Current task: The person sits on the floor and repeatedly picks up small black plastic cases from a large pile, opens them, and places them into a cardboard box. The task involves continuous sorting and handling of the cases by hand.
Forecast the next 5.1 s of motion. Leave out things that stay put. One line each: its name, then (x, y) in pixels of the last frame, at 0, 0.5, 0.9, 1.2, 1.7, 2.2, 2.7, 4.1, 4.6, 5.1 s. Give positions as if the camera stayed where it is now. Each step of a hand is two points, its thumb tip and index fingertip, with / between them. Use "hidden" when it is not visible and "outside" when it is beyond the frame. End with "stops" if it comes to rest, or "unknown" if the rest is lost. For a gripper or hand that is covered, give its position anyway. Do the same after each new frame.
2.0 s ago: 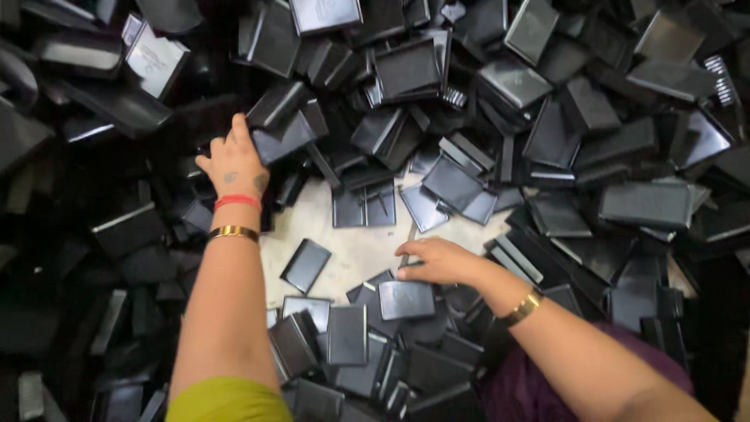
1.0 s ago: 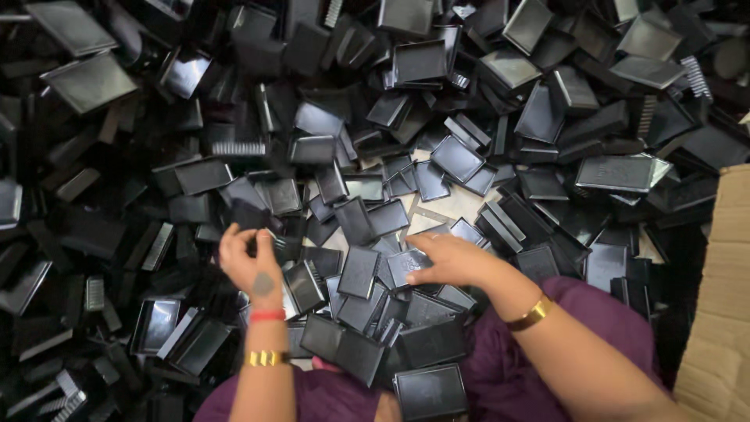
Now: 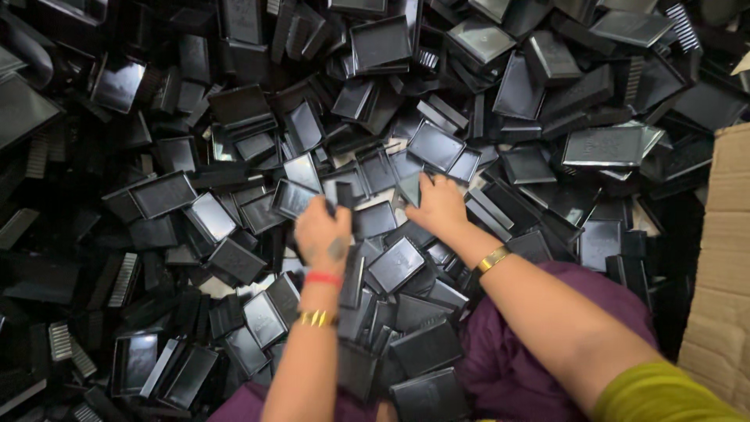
black plastic case half with ribbed edge: (411, 188) (372, 232) (378, 226) (393, 214) (393, 212) (377, 169) (364, 199) (408, 357) hidden hidden
black plastic case lid: (337, 197) (361, 251) (374, 237) (393, 214) (393, 212) (377, 169) (364, 199) (408, 357) hidden hidden
left hand: (340, 207)/(326, 202) (375, 267)/(364, 253) (393, 262)/(380, 236) (416, 294)/(413, 239) (406, 273)/(407, 257) (414, 315)/(402, 273) (352, 277)/(342, 251) unknown
right hand: (407, 209)/(422, 168) (375, 250)/(369, 217) (394, 225)/(389, 210) (416, 209)/(407, 207) (414, 202)/(400, 204) (384, 180)/(384, 169) (366, 213)/(367, 192) (401, 388)/(399, 361) outside outside

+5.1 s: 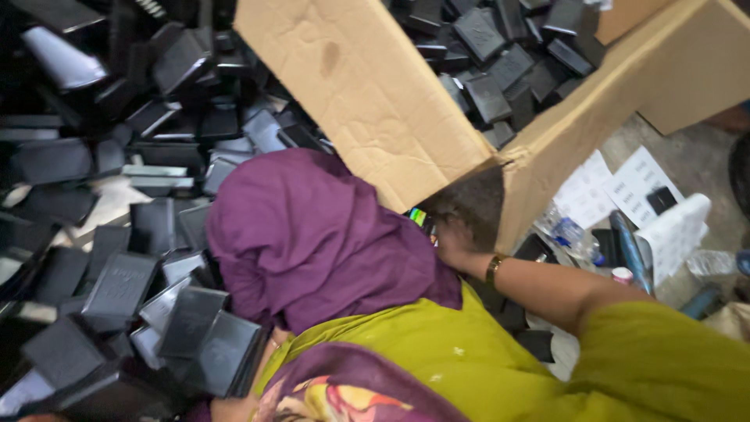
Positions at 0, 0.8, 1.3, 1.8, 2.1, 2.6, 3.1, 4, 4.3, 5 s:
black plastic case half with ribbed edge: hidden hidden (153, 277) (105, 276) (90, 270) (91, 259) (13, 262) (55, 249) (54, 255) (133, 338)
black plastic case lid: hidden hidden hidden hidden hidden hidden outside (26, 271) (45, 268) (133, 338)
left hand: (93, 396)/(103, 393) (102, 343)/(62, 348) (81, 345)/(33, 350) (90, 345)/(62, 353) (72, 332)/(43, 342) (80, 327)/(65, 334) (40, 295)/(37, 308) (72, 262)/(44, 256) (70, 259)/(57, 258) (70, 337)/(53, 321)
right hand: (429, 243)/(437, 222) (169, 300)/(151, 279) (164, 283)/(149, 271) (123, 285)/(114, 274) (108, 274)/(101, 265) (101, 263)/(101, 260) (104, 258)/(76, 228) (84, 230)/(74, 229) (85, 237)/(79, 236) (111, 199)/(125, 213)

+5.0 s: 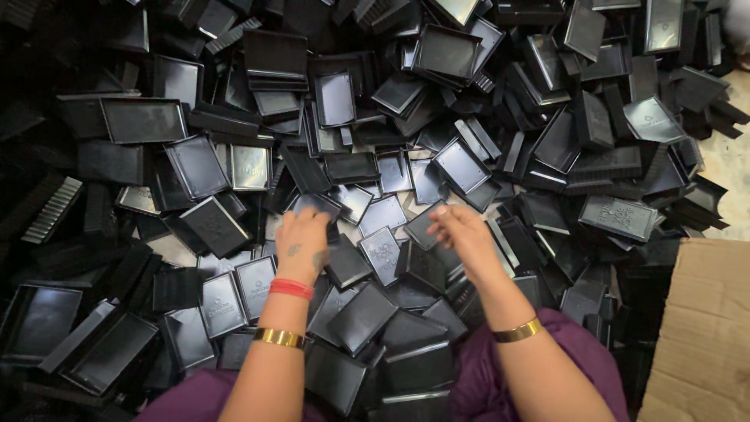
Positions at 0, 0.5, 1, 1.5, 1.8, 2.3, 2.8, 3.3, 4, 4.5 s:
black plastic case half with ribbed edge: hidden (387, 220) (437, 198) (412, 207) (399, 203) (379, 221) (402, 250) (358, 308) stops
black plastic case lid: (307, 171) (307, 171) (326, 159) (391, 228) (389, 226) (375, 228) (402, 250) (358, 308) stops
black plastic case lid: hidden hidden hidden hidden (341, 193) (341, 193) (341, 193) (340, 200) (414, 217) (403, 216)
black plastic case half with ribbed edge: hidden hidden hidden (303, 228) (303, 228) (303, 228) (303, 228) (311, 215) (320, 199) (339, 187)
left hand: (321, 239)/(328, 221) (377, 213)/(384, 225) (343, 170)/(309, 145) (391, 218)/(365, 192) (387, 222)/(353, 195) (370, 213)/(356, 197) (373, 229)/(377, 225) (334, 225)/(322, 222) (323, 209)/(295, 185) (352, 203)/(317, 168)
right hand: (442, 209)/(430, 219) (389, 249)/(387, 223) (434, 223)/(428, 184) (423, 204)/(406, 199) (411, 215)/(400, 199) (386, 254)/(391, 225) (425, 225)/(408, 210) (376, 245)/(383, 207) (425, 207)/(411, 209) (416, 214)/(405, 200)

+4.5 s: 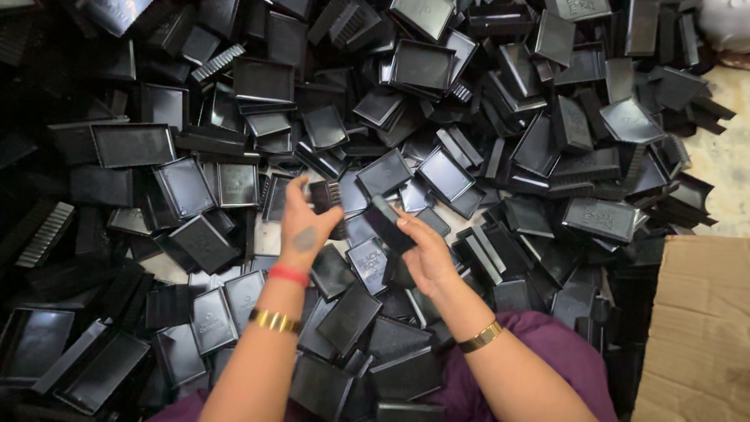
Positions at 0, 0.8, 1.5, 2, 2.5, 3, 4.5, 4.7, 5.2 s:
black plastic case lid: (389, 225) (436, 253) hidden hidden hidden hidden hidden hidden hidden
black plastic case half with ribbed edge: (325, 199) (436, 253) hidden hidden hidden hidden hidden hidden hidden
black plastic case half with ribbed edge: (278, 197) (278, 197) (306, 192) (426, 219) (414, 223) (396, 217) (392, 230) (439, 223) (426, 219)
black plastic case lid: hidden hidden hidden (351, 189) (309, 217) (377, 233) (404, 160) stops
left hand: (341, 215)/(305, 181) (436, 273)/(413, 259) (316, 214)/(308, 209) (352, 221)/(350, 210) (317, 243)/(306, 216) (369, 232)/(352, 205) (351, 253)/(346, 250) (344, 211)/(346, 204) (320, 222)/(314, 212)
right hand: (403, 223)/(392, 209) (467, 200)/(447, 229) (370, 254)/(363, 236) (427, 212)/(421, 213) (412, 215)/(409, 216) (400, 216)/(386, 206) (377, 235)/(378, 214) (421, 207)/(425, 202) (421, 202)/(410, 199)

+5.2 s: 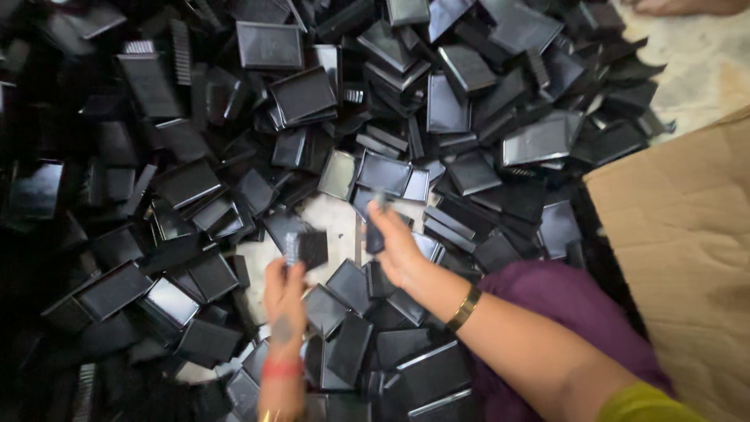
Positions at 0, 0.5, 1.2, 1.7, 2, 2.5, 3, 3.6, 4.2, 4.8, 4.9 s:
large cardboard box: (686, 258) (686, 258) (686, 258) (686, 258) (686, 258) (686, 258) outside outside outside stops
black plastic case half with ribbed edge: (376, 223) (321, 288) (363, 300) (404, 306) hidden hidden hidden hidden hidden hidden hidden
black plastic case lid: (307, 247) (309, 298) (363, 300) (404, 306) hidden hidden hidden hidden hidden hidden hidden
left hand: (298, 267)/(292, 260) (326, 300)/(300, 278) (386, 303)/(359, 295) (402, 348)/(393, 320) (415, 381)/(433, 367) (426, 364)/(425, 351) (392, 372)/(383, 333) (390, 385)/(380, 340) (390, 369)/(380, 330) (395, 370)/(385, 331) (397, 372)/(387, 331)
right hand: (373, 204)/(366, 205) (332, 297)/(314, 282) (369, 263)/(361, 257) (394, 206)/(374, 233) (384, 214)/(377, 232) (497, 265)/(494, 258) (708, 329)/(708, 296) (688, 252)/(690, 234) (689, 418)/(689, 400) (671, 365)/(689, 352) (684, 369)/(710, 362)

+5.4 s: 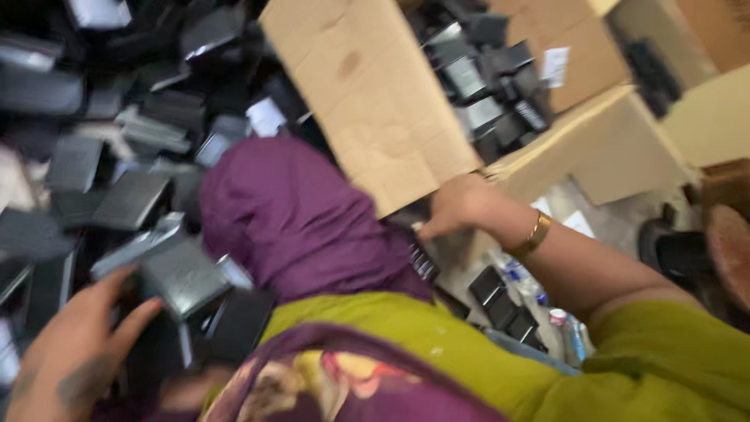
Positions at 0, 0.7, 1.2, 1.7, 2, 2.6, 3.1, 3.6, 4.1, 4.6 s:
glossy black plastic case half: hidden (127, 188) (154, 219) outside (21, 251) (79, 256) (49, 249) (9, 238) outside (36, 233)
left hand: (147, 308)/(120, 277) (272, 294)/(238, 255) (84, 232)/(119, 199) outside (14, 250)/outside (94, 240)/(76, 253) (58, 234)/(43, 236) outside (3, 240)/outside (48, 232)/(7, 225)
right hand: (425, 237)/(452, 219) (194, 248)/(150, 153) (201, 192)/(171, 225) (160, 160)/(158, 167) (176, 54)/(150, 8) (183, 49)/outside (177, 53)/(138, 14) (35, 109)/(36, 43) (63, 90)/(41, 66) (73, 166)/(62, 128)

